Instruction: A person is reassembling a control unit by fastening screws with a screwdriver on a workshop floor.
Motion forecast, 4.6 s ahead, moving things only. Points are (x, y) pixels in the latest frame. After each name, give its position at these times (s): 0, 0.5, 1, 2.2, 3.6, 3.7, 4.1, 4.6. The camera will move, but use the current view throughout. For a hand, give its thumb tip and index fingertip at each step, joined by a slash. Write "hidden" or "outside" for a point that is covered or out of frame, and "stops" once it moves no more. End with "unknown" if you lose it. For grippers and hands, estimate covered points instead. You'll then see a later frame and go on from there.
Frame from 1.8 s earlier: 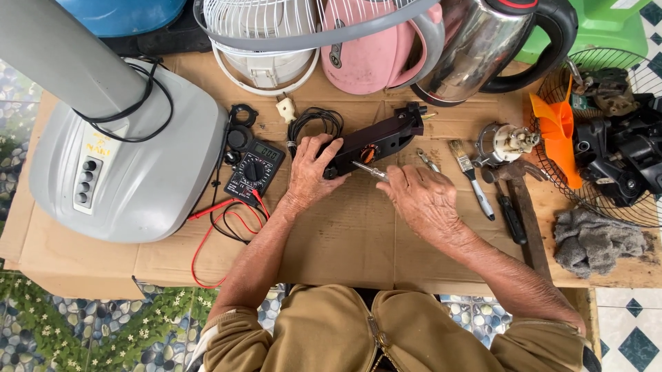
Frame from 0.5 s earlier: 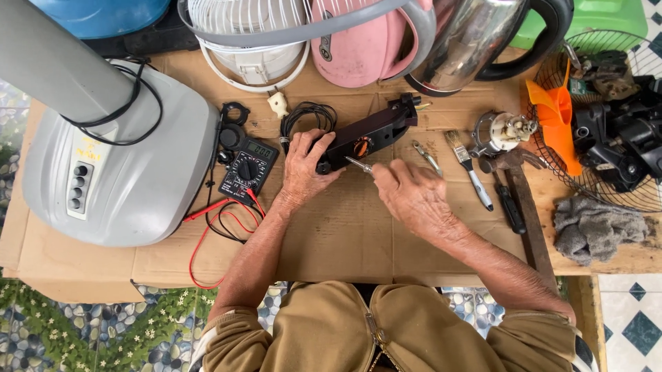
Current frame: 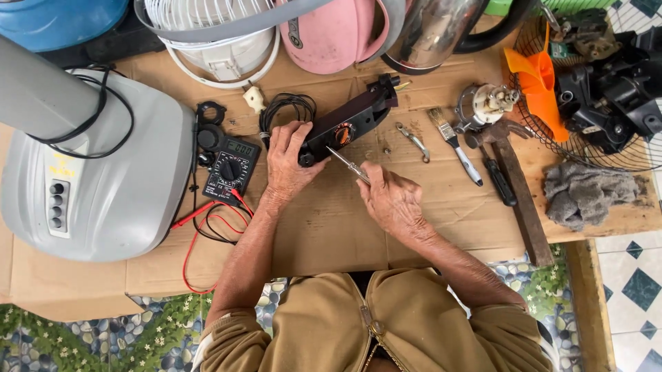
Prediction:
right hand: (361, 179)/(367, 166) (353, 180)/(363, 179) (357, 174)/(367, 170) (370, 179)/(373, 171) (358, 172)/(364, 165) (363, 168)/(370, 163) (366, 168)/(366, 163) (354, 159)/(370, 149)

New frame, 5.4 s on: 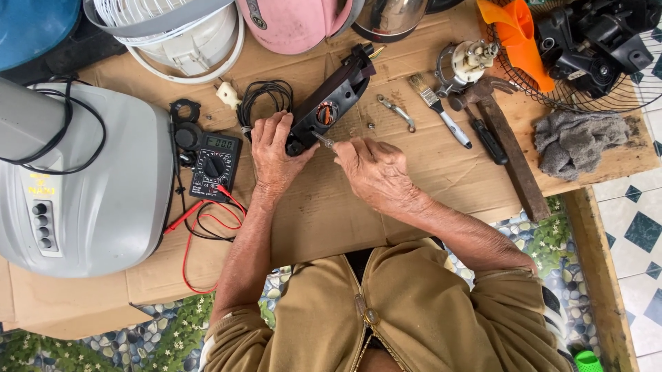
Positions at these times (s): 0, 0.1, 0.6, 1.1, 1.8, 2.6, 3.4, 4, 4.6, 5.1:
clear-handled tester screwdriver: (332, 146) (331, 146) (336, 146) (329, 153) (346, 135) (343, 147) (329, 157) (325, 153) (319, 151) (325, 148)
right hand: (337, 151)/(344, 147) (333, 155)/(343, 148) (347, 150)/(354, 148) (343, 165)/(339, 159) (345, 137)/(342, 130) (333, 151)/(330, 140) (338, 173)/(328, 163) (328, 166)/(328, 158) (317, 159)/(327, 161) (343, 178)/(334, 164)

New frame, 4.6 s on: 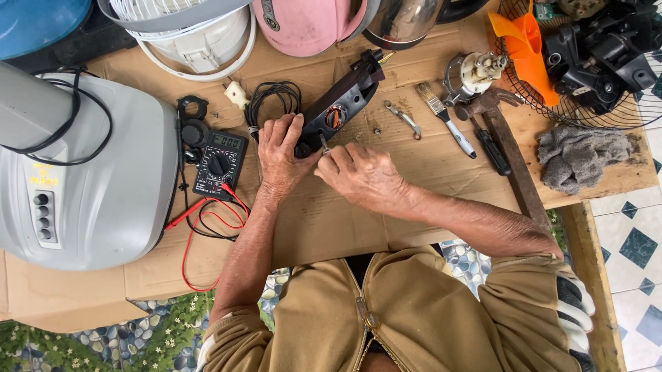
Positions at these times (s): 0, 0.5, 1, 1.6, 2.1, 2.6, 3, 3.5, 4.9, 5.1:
clear-handled tester screwdriver: (327, 151) (331, 148) hidden hidden hidden (332, 143) (332, 141) (337, 144) (348, 148) (348, 155)
right hand: (325, 159)/(334, 161) (348, 179)/(340, 165) (315, 151)/(336, 147) (311, 143)/(326, 129) (328, 140)/(324, 133) (350, 150)/(353, 150) (345, 143)/(351, 144) (347, 154)/(353, 145) (356, 152)/(361, 147) (357, 164)/(356, 151)

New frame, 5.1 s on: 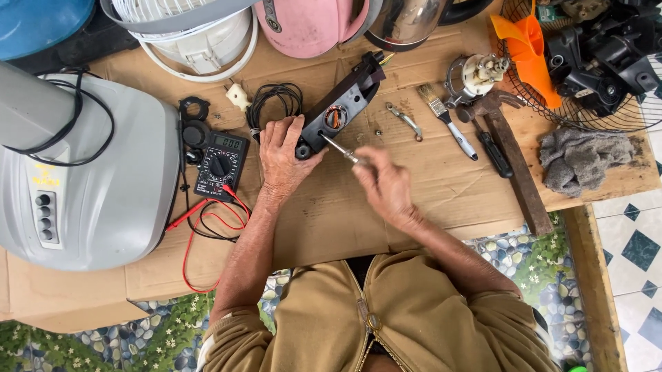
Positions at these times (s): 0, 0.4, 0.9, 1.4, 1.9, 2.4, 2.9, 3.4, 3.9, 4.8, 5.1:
clear-handled tester screwdriver: (350, 155) (334, 152) (358, 151) (342, 153) (345, 162) (350, 149) (351, 150) (344, 149) (339, 153) (336, 148) (334, 148)
right hand: (358, 164)/(357, 152) (335, 165)/(335, 153) (361, 155)/(358, 147) (349, 162)/(347, 152) (341, 176)/(345, 158) (354, 154)/(362, 148) (352, 156)/(367, 149) (345, 158)/(361, 149) (338, 162)/(356, 155) (344, 162)/(347, 150) (343, 162)/(343, 150)

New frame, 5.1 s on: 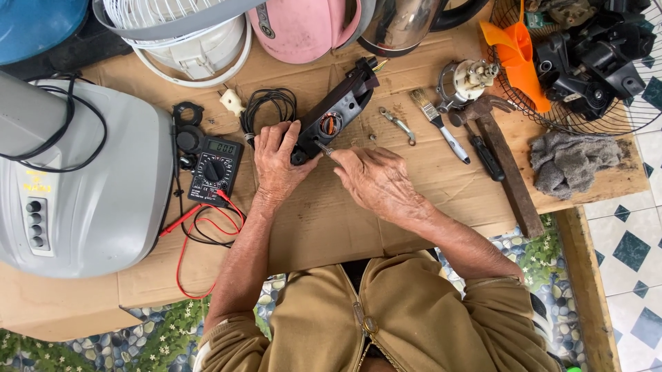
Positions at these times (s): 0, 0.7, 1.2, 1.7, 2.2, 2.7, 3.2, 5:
black fan control unit with cord: (333, 114) (333, 114) (333, 114) (333, 114) (334, 114) (333, 114) (303, 113) (275, 78)
clear-handled tester screwdriver: (329, 152) (333, 157) (333, 158) (332, 157) (336, 158) (350, 154) (427, 139) (421, 129)
left hand: (318, 150)/(299, 124) (318, 150)/(299, 123) (319, 150)/(300, 124) (318, 151)/(299, 124) (319, 150)/(300, 124) (318, 149)/(299, 123) (296, 140)/(264, 120) (211, 130)/(219, 132)
right hand: (338, 165)/(338, 154) (344, 173)/(343, 159) (339, 169)/(346, 159) (338, 169)/(338, 163) (343, 173)/(342, 162) (354, 161)/(359, 152) (445, 138)/(440, 136) (428, 145)/(436, 136)

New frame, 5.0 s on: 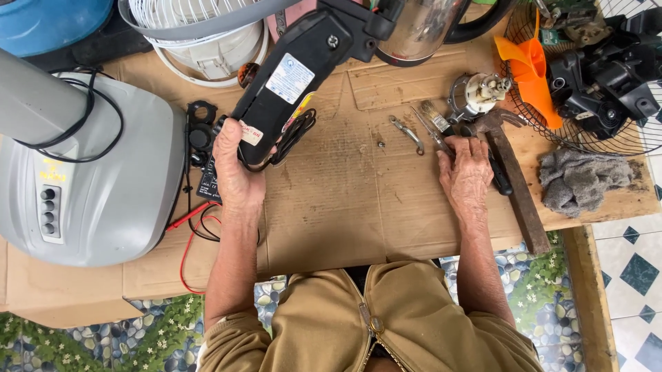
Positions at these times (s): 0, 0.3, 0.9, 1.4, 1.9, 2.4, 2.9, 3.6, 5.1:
black fan control unit with cord: (298, 74) (293, 82) (323, 146) (345, 147) (345, 111) (335, 111) (331, 113) (333, 105) (310, 112)
black-handled screwdriver: (500, 178) (500, 178) (500, 178) (500, 178) (500, 178) (500, 178) (500, 178) (500, 178) (440, 143)
left hand: (233, 120)/(239, 123) (231, 137)/(225, 124) (289, 186)/(283, 169) (327, 185)/(316, 150) (329, 141)/(317, 99) (325, 140)/(316, 97) (329, 139)/(314, 96) (335, 130)/(313, 94) (310, 124)/(292, 97)
right hand: (440, 152)/(448, 143) (429, 142)/(437, 126) (407, 105)/(379, 82) (389, 114)/(382, 92) (399, 107)/(397, 83) (459, 140)/(464, 132) (444, 145)/(450, 138) (498, 165)/(514, 155) (435, 159)/(437, 144)

